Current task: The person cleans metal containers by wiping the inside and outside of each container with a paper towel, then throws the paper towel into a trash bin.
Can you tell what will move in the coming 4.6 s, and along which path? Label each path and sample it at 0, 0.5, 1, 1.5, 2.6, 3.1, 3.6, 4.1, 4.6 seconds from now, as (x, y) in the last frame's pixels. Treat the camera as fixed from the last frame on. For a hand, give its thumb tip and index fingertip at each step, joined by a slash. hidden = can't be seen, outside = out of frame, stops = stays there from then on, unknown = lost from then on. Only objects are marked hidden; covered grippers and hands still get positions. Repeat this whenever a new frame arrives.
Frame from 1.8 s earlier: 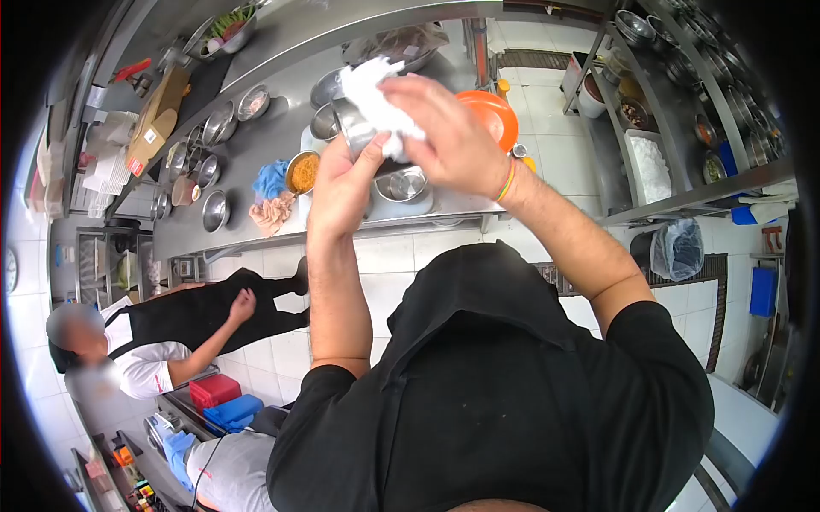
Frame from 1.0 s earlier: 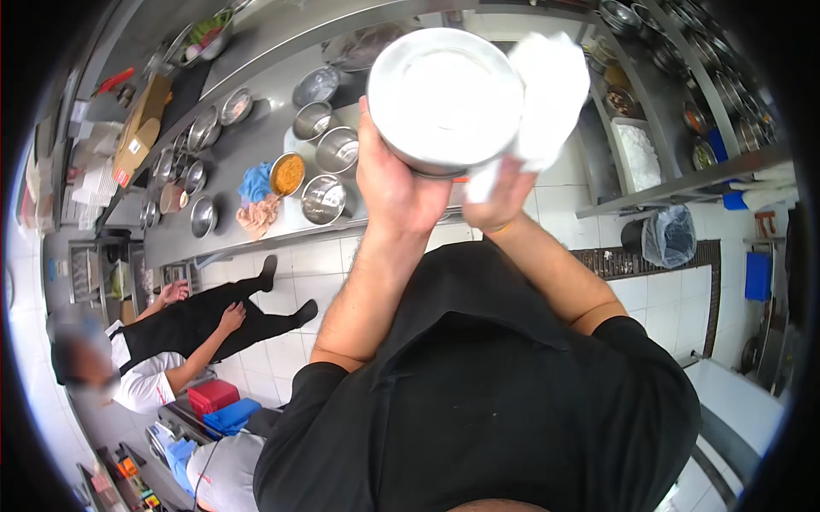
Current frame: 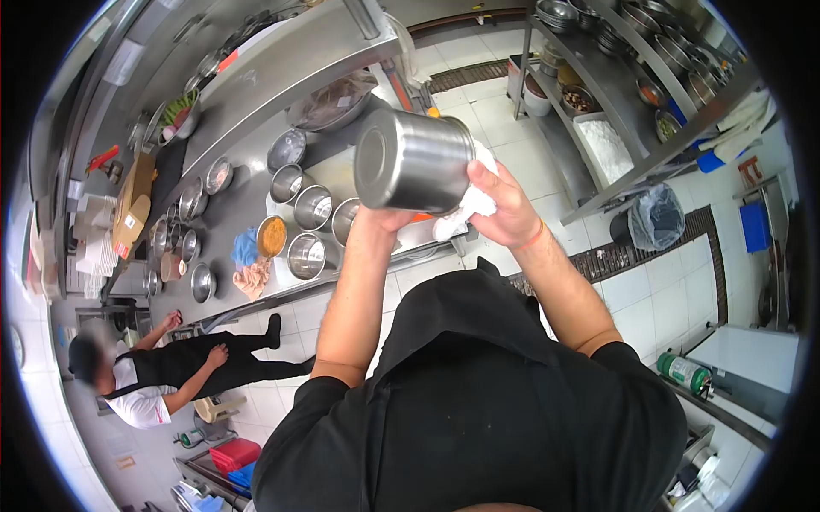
steel cylindrical container: (413, 161) (366, 198) (325, 215) (307, 208) (350, 235) (338, 209) (324, 197) (327, 214) (354, 230)
white paper towel: (469, 200) (409, 226) (360, 233) (335, 199) (367, 259) (327, 263) (347, 172) (381, 236) (384, 245)
left hand: (386, 149)/(416, 137) (345, 206)/(359, 158) (300, 238)/(303, 187) (297, 257)/(290, 191) (303, 220)/(342, 211) (276, 214)/(312, 202) (305, 228)/(305, 178) (268, 215)/(310, 187) (319, 211)/(357, 205)
right hand: (470, 162)/(438, 157) (383, 248)/(378, 229) (332, 256)/(340, 246) (312, 241)/(305, 223) (365, 281)/(361, 270) (332, 271)/(319, 257) (306, 211)/(300, 210) (388, 205)/(377, 197) (383, 236)/(363, 227)

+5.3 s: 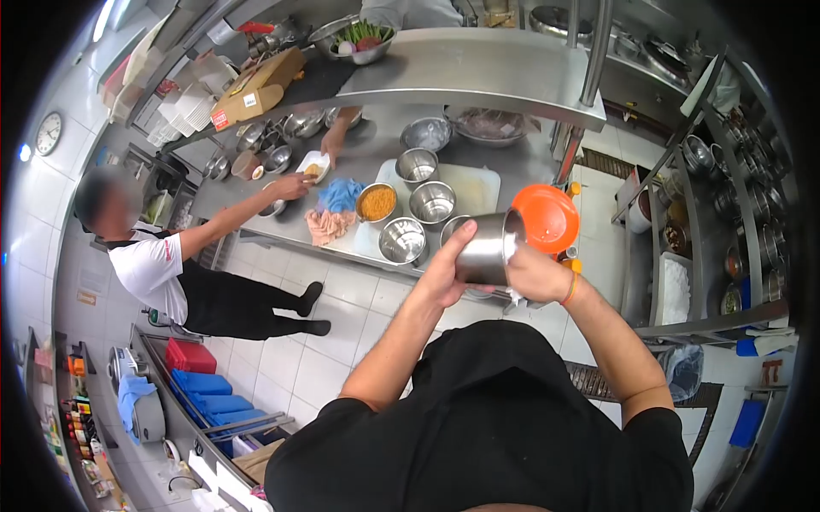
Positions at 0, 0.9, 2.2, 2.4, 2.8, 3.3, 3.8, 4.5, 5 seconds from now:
steel cylindrical container: (491, 248) (475, 247) (451, 284) (446, 267) (470, 160) (469, 177) stops
steel cylindrical container: (416, 168) (416, 168) (416, 168) (416, 168) (415, 165) (409, 152) (491, 198) (674, 246) (706, 283)
white paper towel: (515, 296) (494, 248) (491, 249) (492, 236) (481, 143) (492, 142) (504, 165) (698, 273) (725, 249)
left hand: (466, 222)/(494, 234) (431, 208)/(476, 208) (411, 241)/(453, 241) (405, 238)/(448, 224) (402, 181)/(409, 172) (410, 172)/(407, 167) (504, 234)/(506, 224) (689, 267)/(685, 261) (720, 281)/(715, 277)
right hand: (497, 267)/(473, 249) (506, 245)/(503, 238) (471, 264)/(476, 243) (469, 245)/(471, 233) (480, 146)/(487, 142) (473, 140)/(495, 149) (502, 181)/(501, 167) (698, 288)/(688, 266) (734, 257)/(723, 241)

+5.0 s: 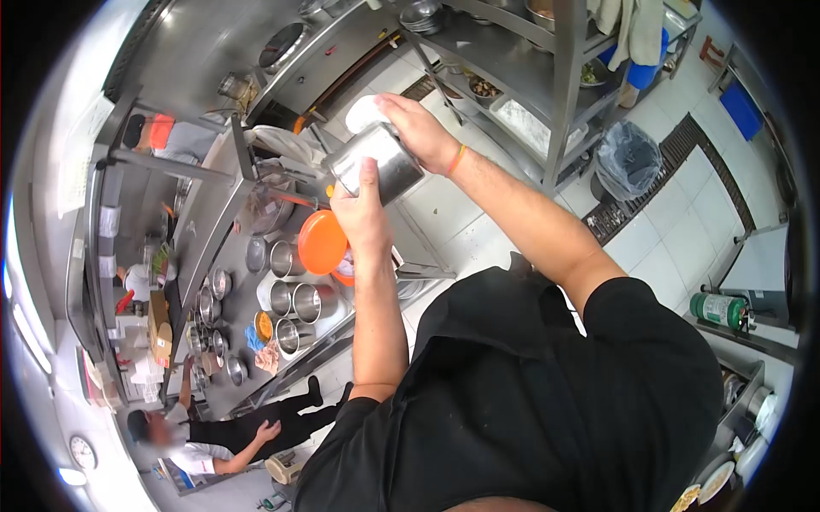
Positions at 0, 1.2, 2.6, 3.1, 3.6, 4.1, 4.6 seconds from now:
steel cylindrical container: (377, 166) (324, 220) (328, 206) (305, 218) (307, 234) (344, 224) (328, 240)
white paper towel: (365, 114) (384, 244) hidden (300, 236) (325, 258) (337, 266) (348, 273)
left hand: (360, 159)/(373, 153) (277, 235)/(296, 204) (281, 229)/(303, 202) (298, 245)/(288, 205) (262, 246)/(285, 218) (295, 232)/(329, 209) (272, 250)/(300, 219)
right hand: (379, 103)/(362, 110) (351, 191)/(335, 181) (321, 272)/(327, 245) (296, 217)/(307, 223) (334, 268)/(329, 251) (345, 241)/(333, 241) (300, 263)/(293, 263)

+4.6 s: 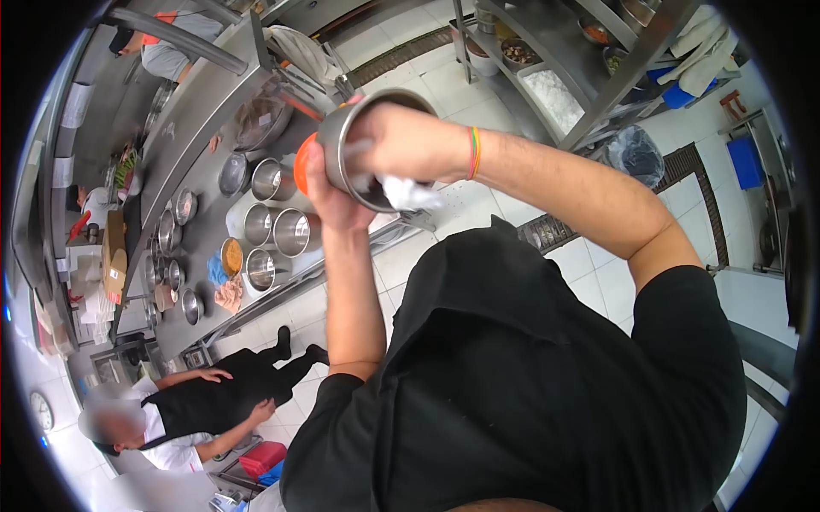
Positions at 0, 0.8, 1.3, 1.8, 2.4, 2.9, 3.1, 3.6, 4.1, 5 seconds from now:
steel cylindrical container: (378, 148) (346, 132) (375, 145) (347, 146) (373, 166) (352, 175) (357, 181) (346, 217) (274, 209) (237, 217)
white paper towel: (407, 193) (342, 110) (373, 158) (413, 221) (384, 141) (381, 183) (386, 198) (380, 245) (277, 229) (580, 216)
left hand: (300, 146)/(349, 113) (288, 149)/(337, 110) (312, 147)/(355, 121) (304, 177)/(310, 116) (323, 163)/(352, 138) (310, 196)/(329, 139) (313, 199)/(334, 153) (295, 224)/(310, 189) (236, 245)/(243, 216) (234, 213)/(226, 217)
right hand: (344, 168)/(329, 168) (392, 143)/(389, 138) (393, 158)/(389, 151) (350, 160)/(332, 168) (406, 167)/(397, 160) (345, 138)/(349, 145) (354, 147)/(347, 158) (318, 224)/(318, 232) (283, 238)/(267, 229) (594, 179)/(591, 189)

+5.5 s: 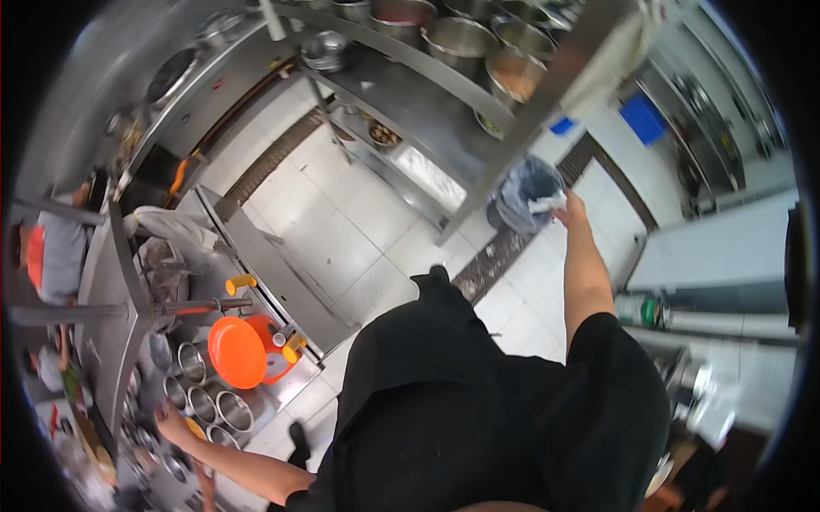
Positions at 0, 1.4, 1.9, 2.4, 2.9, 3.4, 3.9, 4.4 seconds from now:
left hand: (164, 397)/(157, 402) outside outside (249, 162)/(238, 170) (347, 262)/(333, 259) (384, 356)/(374, 358) (393, 336)/(386, 336) (386, 329)/(378, 330)
right hand: (564, 187)/(561, 187) (476, 217)/(474, 220) (472, 258)/(471, 265) (416, 193)/(423, 203) (370, 207)/(373, 202) (394, 178)/(397, 171) (360, 150)/(363, 150) (366, 141)/(364, 144)

